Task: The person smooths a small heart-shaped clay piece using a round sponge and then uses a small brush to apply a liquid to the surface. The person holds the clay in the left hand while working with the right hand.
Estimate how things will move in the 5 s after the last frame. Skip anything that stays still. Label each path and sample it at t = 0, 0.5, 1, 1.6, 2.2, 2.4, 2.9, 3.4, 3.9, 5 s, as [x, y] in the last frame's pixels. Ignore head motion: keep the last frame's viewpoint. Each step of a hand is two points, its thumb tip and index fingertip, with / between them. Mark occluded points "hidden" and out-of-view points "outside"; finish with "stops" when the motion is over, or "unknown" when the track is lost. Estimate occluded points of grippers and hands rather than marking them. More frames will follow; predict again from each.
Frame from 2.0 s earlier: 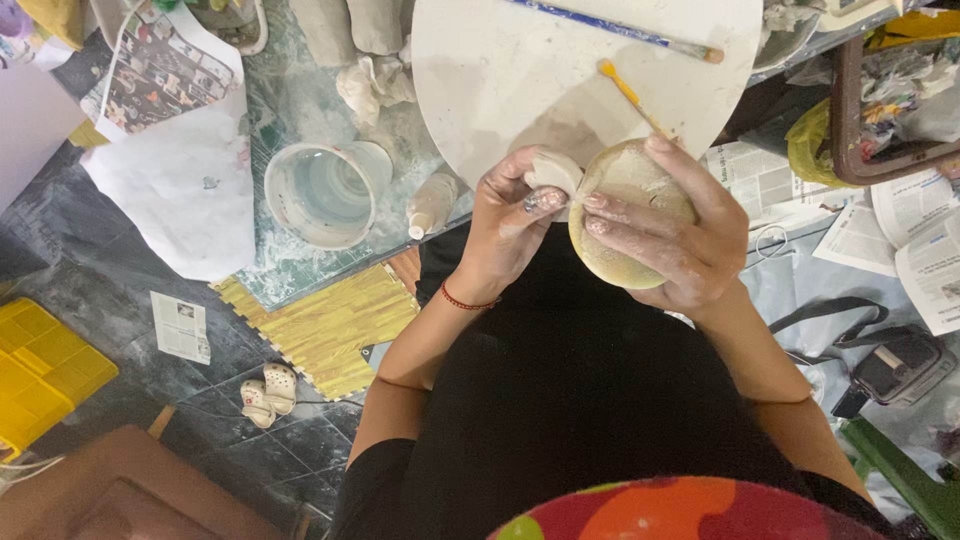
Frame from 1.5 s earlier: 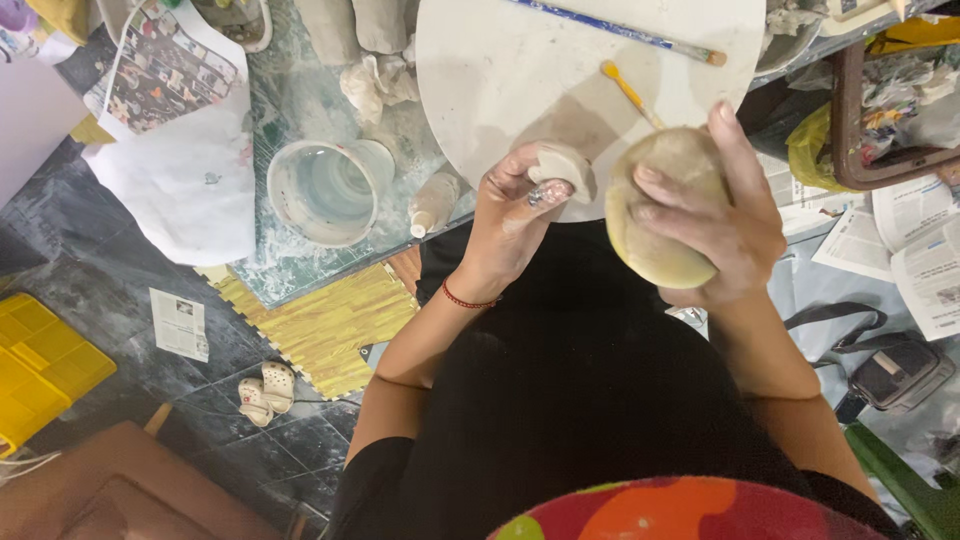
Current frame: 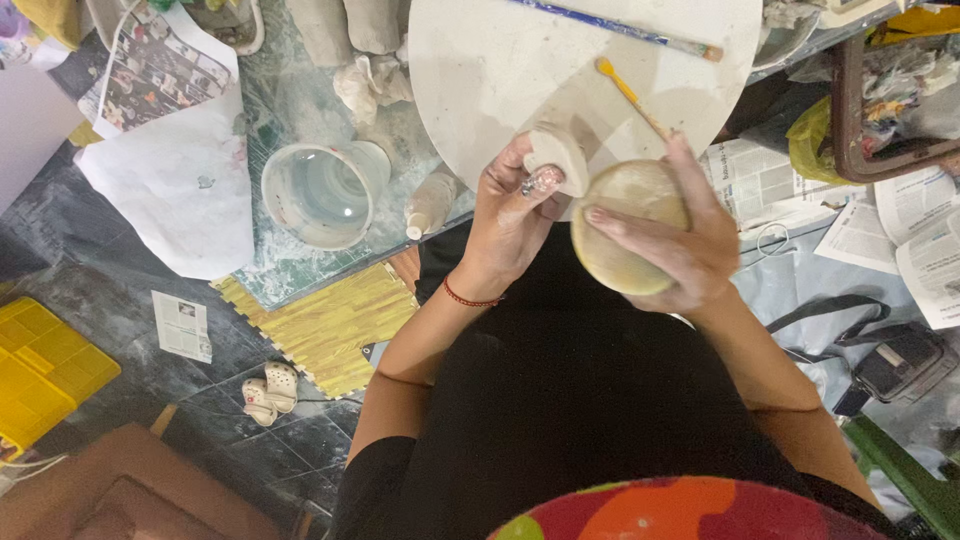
heart-shaped clay piece: [558, 159] [557, 160] [561, 158] [566, 139] [583, 133] [583, 152] [569, 188] [591, 169] [579, 193] [593, 146]
round yellow sponge: [634, 226] [636, 202] [665, 178] [723, 178] [638, 174] [671, 176] [650, 175] [698, 176] [660, 184] [652, 203]
left hand: [552, 175]/[554, 148] [557, 182]/[563, 161] [555, 178]/[561, 144] [572, 170]/[553, 132] [566, 170]/[579, 137] [554, 162]/[572, 128] [590, 215]/[593, 146] [592, 207]/[589, 149] [598, 221]/[605, 154] [538, 157]/[574, 126]
right hand: [594, 275]/[614, 214] [578, 238]/[611, 187] [601, 203]/[661, 151] [702, 219]/[731, 159] [591, 198]/[604, 147] [623, 201]/[646, 156] [629, 199]/[607, 169] [667, 192]/[650, 177] [654, 201]/[625, 184] [619, 222]/[621, 185]

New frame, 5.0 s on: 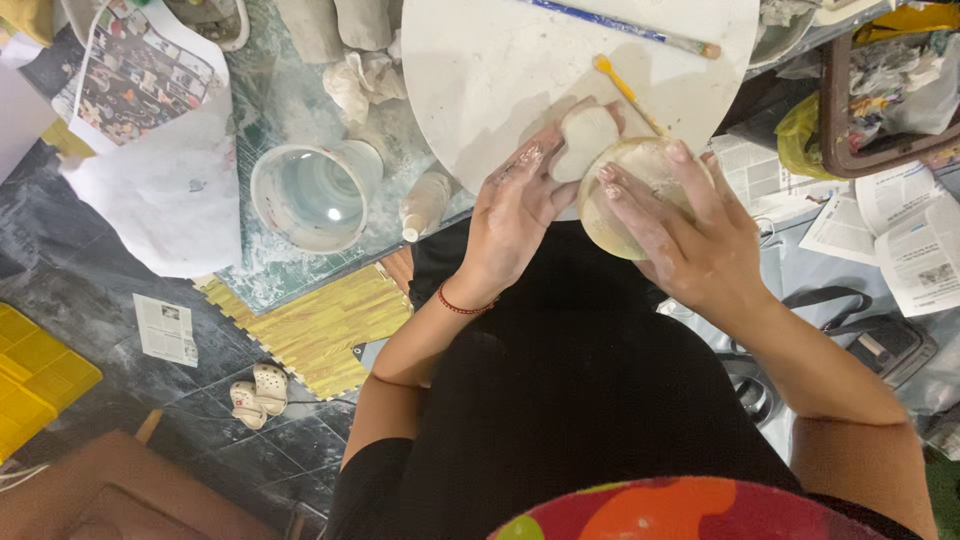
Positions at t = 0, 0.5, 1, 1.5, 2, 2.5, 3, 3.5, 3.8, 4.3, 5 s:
heart-shaped clay piece: [583, 141] [570, 131] [579, 126] [563, 120] [581, 121] [578, 118] [557, 126] [563, 139] [583, 137] [574, 152] [570, 155]
round yellow sponge: [643, 198] [638, 165] [631, 197] [618, 205] [599, 197] [619, 194] [646, 192] [662, 184] [599, 211] [675, 193] [715, 168]
left hand: [528, 154]/[564, 121] [547, 153]/[573, 115] [521, 143]/[561, 103] [507, 141]/[559, 88] [516, 148]/[569, 104] [516, 139]/[562, 104] [490, 137]/[544, 92] [500, 142]/[559, 105] [519, 147]/[574, 117] [517, 164]/[568, 132] [514, 165]/[565, 130]
right hand: [611, 218]/[612, 181] [610, 200]/[625, 154] [603, 207]/[603, 174] [611, 230]/[587, 192] [586, 217]/[564, 184] [589, 218]/[589, 180] [610, 210]/[611, 177] [635, 206]/[619, 184] [615, 230]/[565, 229] [635, 198]/[635, 195] [690, 181]/[673, 159]

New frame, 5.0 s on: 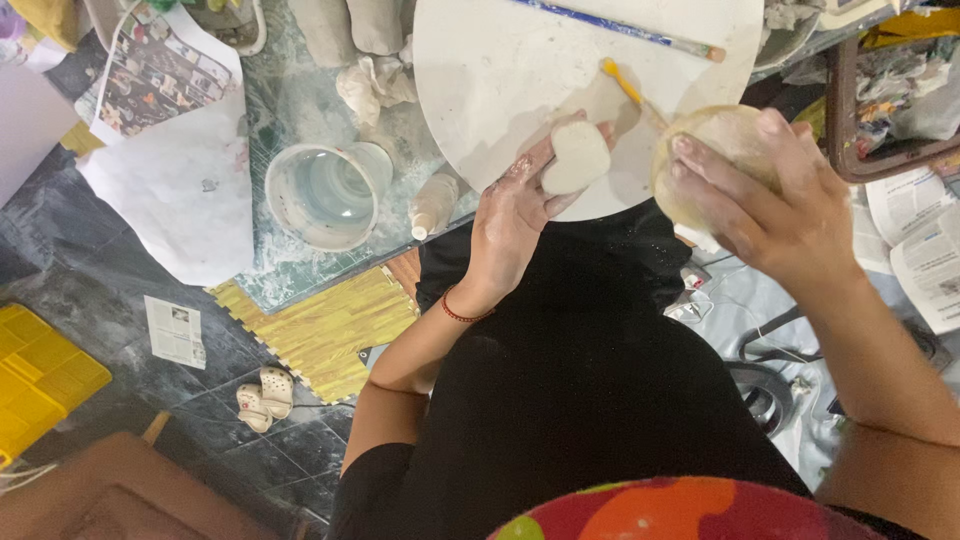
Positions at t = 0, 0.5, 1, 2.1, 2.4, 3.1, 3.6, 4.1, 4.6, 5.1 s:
heart-shaped clay piece: [574, 158] [589, 169] hidden [563, 198] [557, 197] [543, 195] [554, 178] [537, 192] [553, 186] [546, 171]
round yellow sponge: [718, 172] [662, 187] [637, 173] [636, 231] [599, 230] [611, 224] [627, 236] [614, 199] [638, 196] [643, 222]
left hand: [519, 166]/[570, 133] [539, 170]/[590, 150] [541, 173]/[585, 149] [530, 128]/[627, 94] [527, 133]/[621, 81] [505, 128]/[592, 60] [491, 118]/[569, 47] [495, 133]/[564, 55] [502, 127]/[581, 46] [479, 122]/[548, 43]
right hand: [694, 185]/[677, 163] [654, 209]/[619, 190] [637, 195]/[603, 173] [611, 236]/[621, 223] [588, 245]/[571, 222] [598, 232]/[595, 211] [623, 253]/[600, 222] [590, 208]/[583, 181] [597, 208]/[620, 173] [593, 238]/[617, 199]

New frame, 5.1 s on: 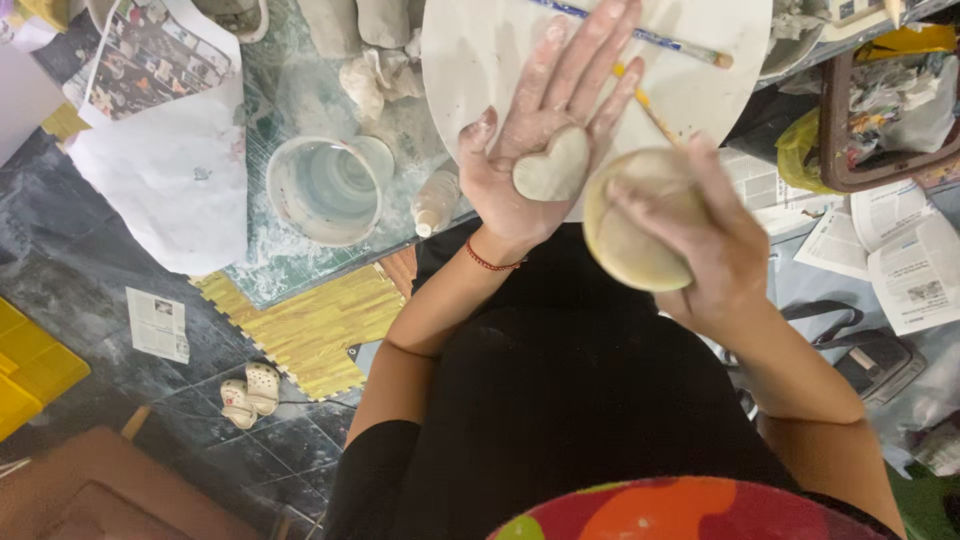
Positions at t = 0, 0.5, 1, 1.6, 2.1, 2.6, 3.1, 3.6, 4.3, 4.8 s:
heart-shaped clay piece: [552, 166] [533, 164] [544, 167] [545, 169] [543, 164] [541, 160] [540, 157] [544, 160] [554, 170] [556, 173]
round yellow sponge: [648, 219] [594, 246] [591, 234] [584, 227] [578, 194] [600, 200] [659, 207] [637, 198] [636, 206] [612, 211]
left hand: [485, 116]/[556, 37] [464, 120]/[521, 43] [485, 124]/[547, 47] [493, 127]/[549, 57] [501, 104]/[572, 33] [512, 90]/[600, 15] [467, 80]/[548, 2] [475, 91]/[553, 16] [495, 105]/[588, 43] [499, 112]/[597, 44]
right hand: [597, 235]/[623, 195] [592, 271]/[582, 229] [585, 274]/[570, 218] [584, 271]/[562, 214] [579, 232]/[546, 188] [575, 234]/[566, 184] [615, 229]/[622, 190] [621, 223]/[604, 197] [622, 241]/[604, 201] [607, 241]/[585, 203]

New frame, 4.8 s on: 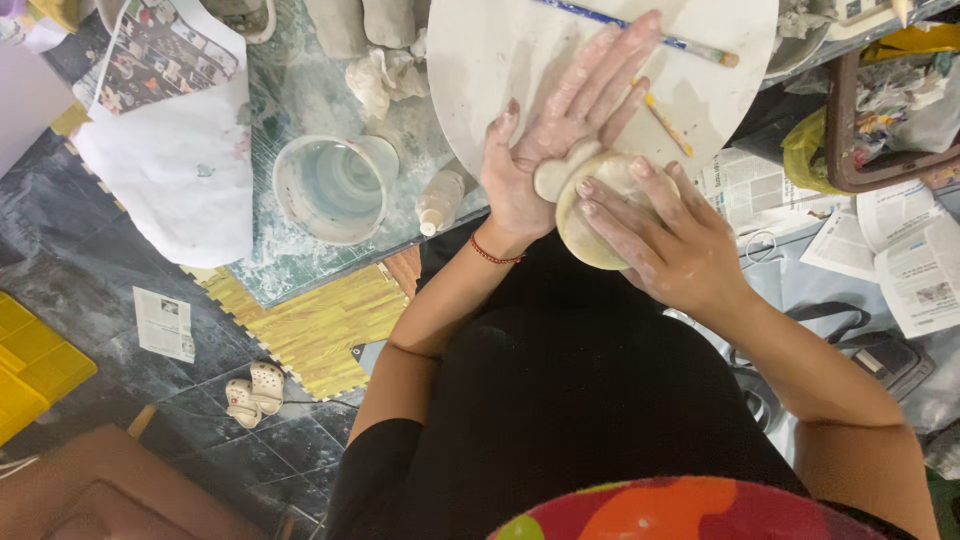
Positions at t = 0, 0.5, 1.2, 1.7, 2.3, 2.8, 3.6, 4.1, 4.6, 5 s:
heart-shaped clay piece: [561, 171] [539, 172] [548, 167] [554, 168] [544, 153] [596, 134] [560, 148] [576, 154] [578, 150] [570, 168]
round yellow sponge: [617, 210] [608, 180] [624, 180] [635, 165] [612, 173] [586, 206] [631, 214] [611, 216] [605, 205] [640, 194]
left hand: [505, 110]/[603, 42] [499, 103]/[591, 22] [465, 67]/outside [500, 108]/[585, 32] [492, 84]/outside [521, 98]/[610, 16] [491, 81]/outside [513, 84]/[605, 8] [519, 95]/[615, 19] [514, 102]/[613, 21]
right hand: [612, 241]/[589, 201] [590, 204]/[596, 168] [587, 206]/[609, 162] [609, 183]/[637, 153] [592, 195]/[605, 164] [583, 228]/[566, 194] [615, 235]/[610, 202] [600, 229]/[590, 205] [595, 229]/[586, 207] [606, 211]/[625, 189]

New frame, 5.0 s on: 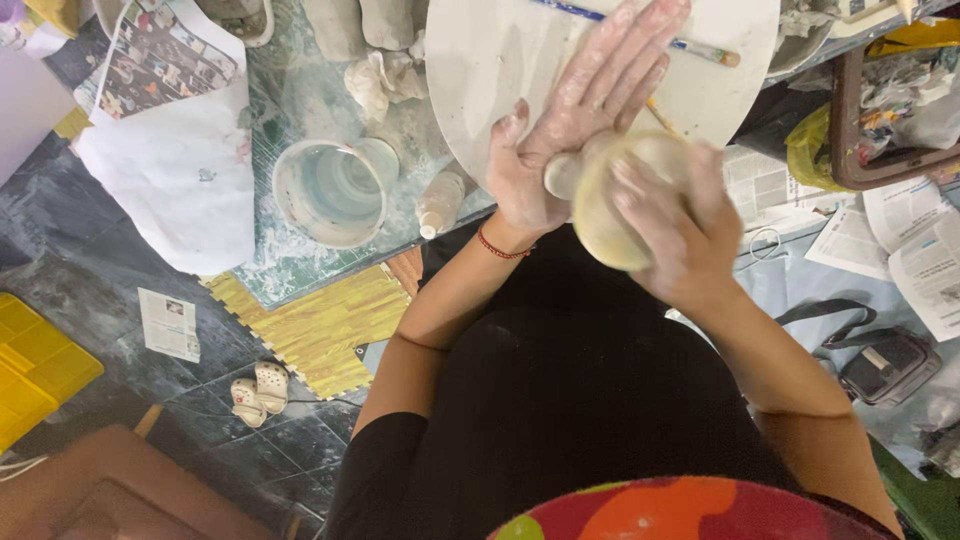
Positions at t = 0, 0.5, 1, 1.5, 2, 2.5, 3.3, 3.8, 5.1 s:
heart-shaped clay piece: [569, 171] [567, 159] [553, 159] [543, 172] [544, 197] [551, 188] [551, 197] stops
round yellow sponge: [638, 199] [653, 215] [630, 220] [604, 244] [682, 41] [669, 61] stops
small yellow brush-like tool: [658, 116] [658, 116] [658, 116] [658, 116] [658, 116] [658, 116] [660, 118] [680, 184] [654, 196]
left hand: [512, 105]/[611, 24] [483, 94]/outside [456, 88]/outside [475, 140]/[546, 8] [459, 110]/[566, 41] [490, 118]/[564, 52] [482, 115]/[564, 57] [482, 132]/[568, 64] [483, 127]/[570, 69]
right hand: [605, 213]/[624, 192] [610, 225]/[642, 193] [599, 224]/[632, 199] [605, 255]/[604, 230] [743, 35]/outside [660, 166]/[684, 161] [676, 141]/[703, 137] [701, 201]/[701, 201] [681, 198]/[686, 221]

